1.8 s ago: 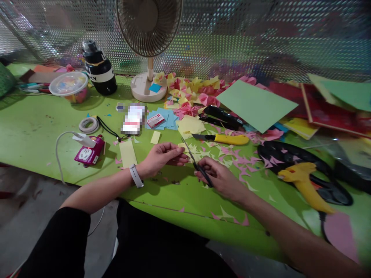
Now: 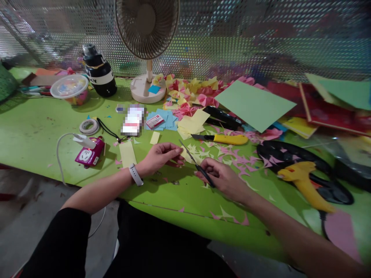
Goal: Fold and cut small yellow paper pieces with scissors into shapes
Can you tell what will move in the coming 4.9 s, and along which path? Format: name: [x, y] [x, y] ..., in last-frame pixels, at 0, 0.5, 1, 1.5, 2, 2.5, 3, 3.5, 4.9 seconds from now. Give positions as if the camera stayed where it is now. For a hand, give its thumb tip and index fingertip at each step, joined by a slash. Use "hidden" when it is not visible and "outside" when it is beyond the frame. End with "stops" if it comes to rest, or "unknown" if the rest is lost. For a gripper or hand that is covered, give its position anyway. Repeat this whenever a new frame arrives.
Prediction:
black-handled scissors: [197, 165] [210, 153] [225, 142] stops
folded yellow paper piece: [187, 155] [188, 155] [188, 155] [191, 157] [190, 159] [193, 155] [193, 159] [193, 161] [191, 158]
left hand: [183, 151]/[182, 154] [180, 147]/[179, 150] [178, 148]/[177, 147] [183, 153]/[178, 151] [188, 159]/[182, 156] [188, 159]/[185, 155] [190, 161]/[186, 154] [189, 159]/[186, 159] [186, 161]/[183, 157]
right hand: [197, 172]/[201, 178] [206, 161]/[210, 165] [220, 147]/[234, 148] [205, 154]/[211, 156] [196, 158]/[202, 163] [197, 160]/[203, 164] [190, 164]/[196, 148] [189, 167]/[192, 150] [193, 162]/[192, 153]

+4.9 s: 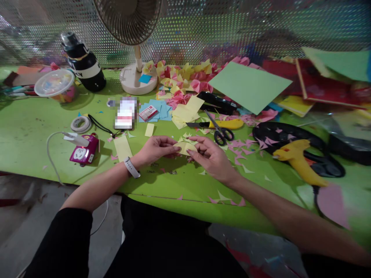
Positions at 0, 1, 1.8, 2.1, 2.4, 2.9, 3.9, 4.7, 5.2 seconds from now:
black-handled scissors: [219, 129] [219, 129] [218, 128] [225, 126] [232, 118] stops
folded yellow paper piece: [185, 148] [185, 147] [181, 143] [181, 142] [180, 141] [185, 151] [185, 153] [185, 185] [187, 178]
left hand: [181, 150]/[178, 147] [181, 151]/[177, 149] [177, 145]/[174, 145] [175, 144]/[173, 144] [174, 144]/[172, 144] [179, 152]/[175, 152] [180, 154]/[176, 154] [181, 184]/[181, 182] [183, 176]/[181, 175]
right hand: [188, 151]/[186, 142] [189, 151]/[186, 143] [217, 136]/[222, 130] [229, 131]/[230, 123] [245, 117]/[240, 114] [201, 120]/[196, 121] [264, 136]/[263, 132] unknown

